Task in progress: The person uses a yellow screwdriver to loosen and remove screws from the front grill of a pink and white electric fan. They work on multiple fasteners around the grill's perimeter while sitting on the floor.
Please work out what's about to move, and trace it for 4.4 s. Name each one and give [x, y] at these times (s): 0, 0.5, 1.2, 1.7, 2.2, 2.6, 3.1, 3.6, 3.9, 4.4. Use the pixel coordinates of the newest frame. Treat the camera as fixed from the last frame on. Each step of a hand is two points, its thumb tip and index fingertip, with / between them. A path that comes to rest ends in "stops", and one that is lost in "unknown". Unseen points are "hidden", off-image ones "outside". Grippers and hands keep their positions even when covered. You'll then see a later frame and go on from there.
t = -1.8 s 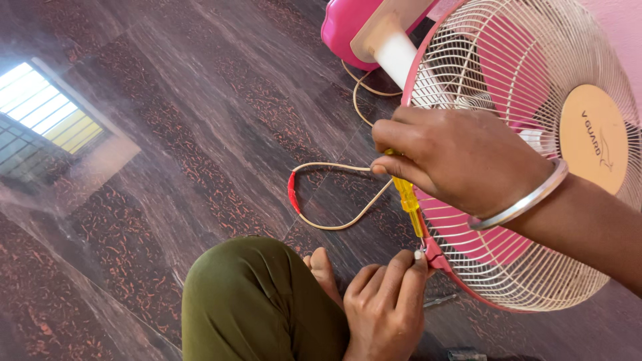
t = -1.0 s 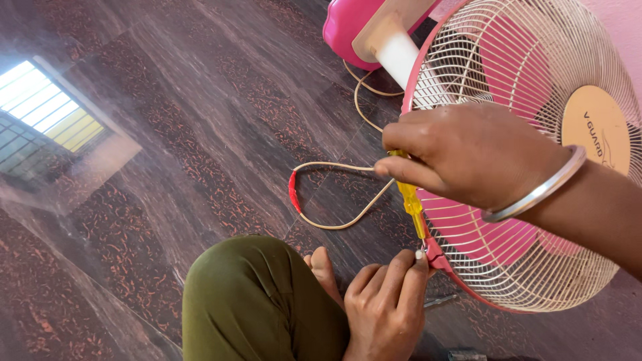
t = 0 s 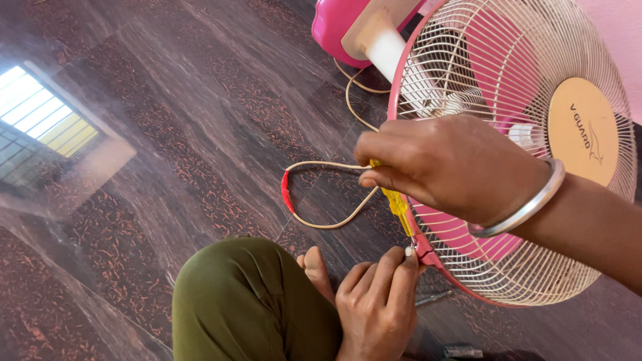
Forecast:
yellow screwdriver: [397, 204] [406, 195] [398, 199] [400, 196] [404, 197] [399, 195] [407, 194] [408, 193] [410, 194] [413, 193]
left hand: [408, 266]/[408, 255] [407, 265]/[408, 256] [409, 266]/[409, 257] [411, 268]/[408, 257] [407, 270]/[408, 255] [404, 268]/[404, 257] [407, 266]/[405, 254] [408, 268]/[406, 255] [410, 267]/[408, 256] [424, 264]/[406, 263]
right hand: [368, 183]/[370, 161] [383, 171]/[399, 150] [377, 174]/[367, 149] [379, 169]/[387, 154] [372, 171]/[383, 154] [406, 169]/[374, 145] [392, 172]/[394, 157] [401, 171]/[387, 155] [413, 165]/[390, 150] [413, 166]/[389, 153]

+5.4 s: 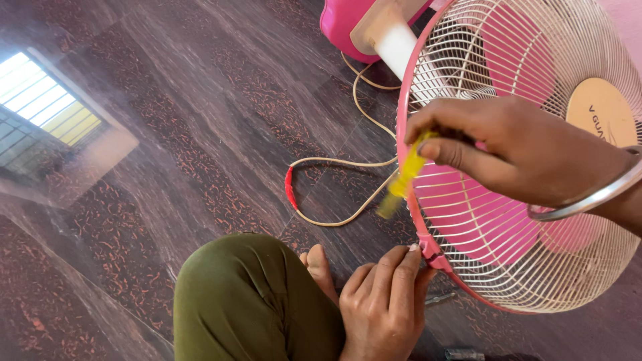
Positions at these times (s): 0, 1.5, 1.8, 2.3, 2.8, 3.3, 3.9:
yellow screwdriver: [403, 180] [424, 135] [425, 134] [562, 127] [639, 243] [625, 244] [588, 252]
pink and white table fan: [497, 130] [501, 128] [502, 129] [503, 133] [487, 134] [497, 140] [474, 128]
left hand: [431, 267]/[412, 251] [430, 269]/[414, 251] [427, 265]/[413, 255] [433, 268]/[418, 255] [451, 293]/[426, 267] [402, 139]/[413, 124] [476, 142]/[458, 100]
right hand: [427, 155]/[412, 140] [478, 117]/[465, 97] [480, 110]/[471, 101] [624, 148]/[597, 136] outside/[641, 248] outside [627, 276]/[589, 253]

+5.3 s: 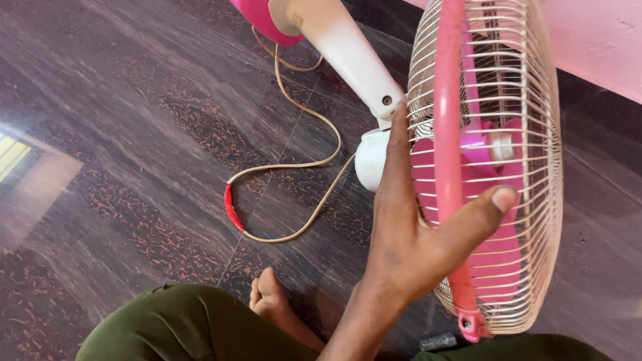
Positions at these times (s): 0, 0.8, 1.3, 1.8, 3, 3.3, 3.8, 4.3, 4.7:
yellow screwdriver: [0, 0] [595, 320] [615, 285] [564, 283] [538, 301] [536, 300] [532, 299] [526, 297] [536, 257]
pink and white table fan: [436, 125] [441, 124] [434, 124] [449, 109] [446, 106] [445, 107] [444, 111] [448, 115] [449, 115]
left hand: [524, 186]/[402, 104] [512, 208]/[412, 120] [508, 208]/[410, 113] [504, 220]/[413, 127] [518, 236]/[418, 142] [518, 238]/[416, 142] [517, 240]/[416, 143] [530, 245]/[419, 142] [531, 242]/[420, 138]
right hand: [610, 256]/[577, 233] outside/[614, 247] [601, 224]/[580, 213] [527, 248]/[516, 237] [528, 312]/[502, 272] [534, 316]/[529, 279] [527, 334]/[527, 286] [516, 329]/[500, 263] [530, 326]/[479, 256]

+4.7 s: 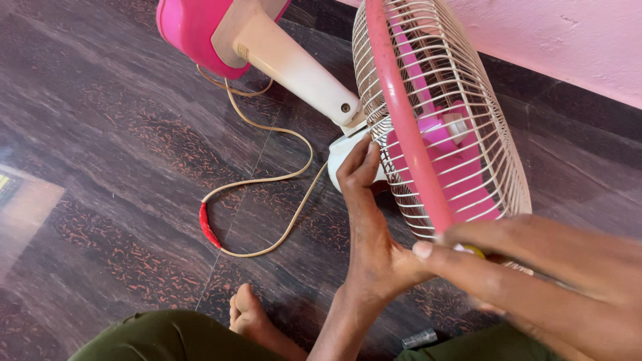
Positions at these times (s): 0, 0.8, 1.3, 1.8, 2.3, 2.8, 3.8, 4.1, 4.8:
yellow screwdriver: [473, 253] [470, 271] [489, 275] [482, 278] [476, 261] [470, 246] [489, 251] [496, 254] [495, 264]
right hand: [474, 317]/[422, 256] [490, 293]/[446, 228] [498, 300]/[451, 239] [491, 295]/[447, 230] [464, 319]/[453, 248] [483, 323]/[437, 243] [476, 287]/[462, 236] [489, 287]/[456, 220] [485, 310]/[476, 227]

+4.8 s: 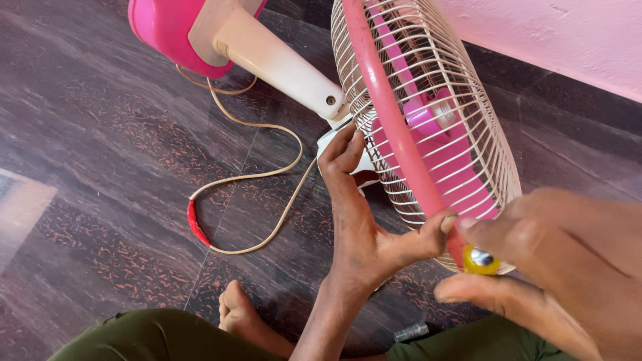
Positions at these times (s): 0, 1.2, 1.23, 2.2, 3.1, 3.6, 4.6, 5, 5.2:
yellow screwdriver: [480, 261] hidden hidden [488, 259] [484, 255] [481, 253] [468, 257] [493, 283] hidden
left hand: [456, 226]/[353, 138] [457, 227]/[352, 138] [458, 227]/[351, 138] [457, 221]/[356, 141] [454, 222]/[355, 141] [453, 219]/[357, 139] [455, 228]/[363, 146] [454, 230]/[360, 143] [461, 231]/[358, 140]
right hand: [471, 307]/[461, 223] [454, 298]/[454, 228] [456, 300]/[450, 227] [506, 289]/[459, 214] [483, 277]/[472, 210] [505, 262]/[450, 217] [471, 287]/[439, 220] [500, 290]/[447, 221] [482, 308]/[429, 245]

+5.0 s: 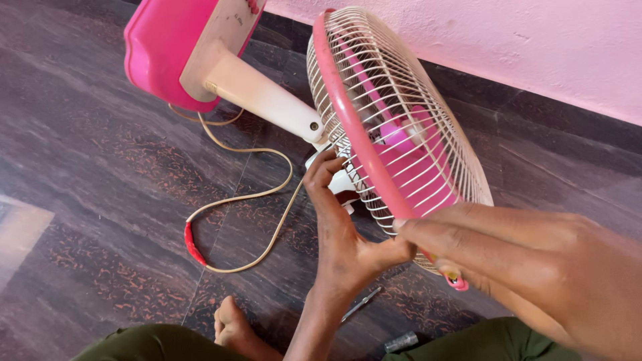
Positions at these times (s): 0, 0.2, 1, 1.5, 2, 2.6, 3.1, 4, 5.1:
yellow screwdriver: [451, 275] hidden hidden hidden [437, 262] [451, 264] [454, 273] [465, 234] [477, 236]
left hand: [422, 232]/[338, 159] [427, 233]/[337, 157] [416, 231]/[338, 156] [421, 229]/[336, 157] [418, 227]/[336, 157] [420, 226]/[336, 157] [425, 226]/[340, 158] [430, 225]/[344, 158] [439, 225]/[347, 159]
right hand: [460, 281]/[410, 223] [446, 299]/[398, 245] [440, 288]/[401, 227] [450, 293]/[399, 237] [429, 292]/[415, 245] [468, 277]/[410, 219] [456, 277]/[416, 218] [442, 257]/[443, 224] [469, 268]/[462, 219]

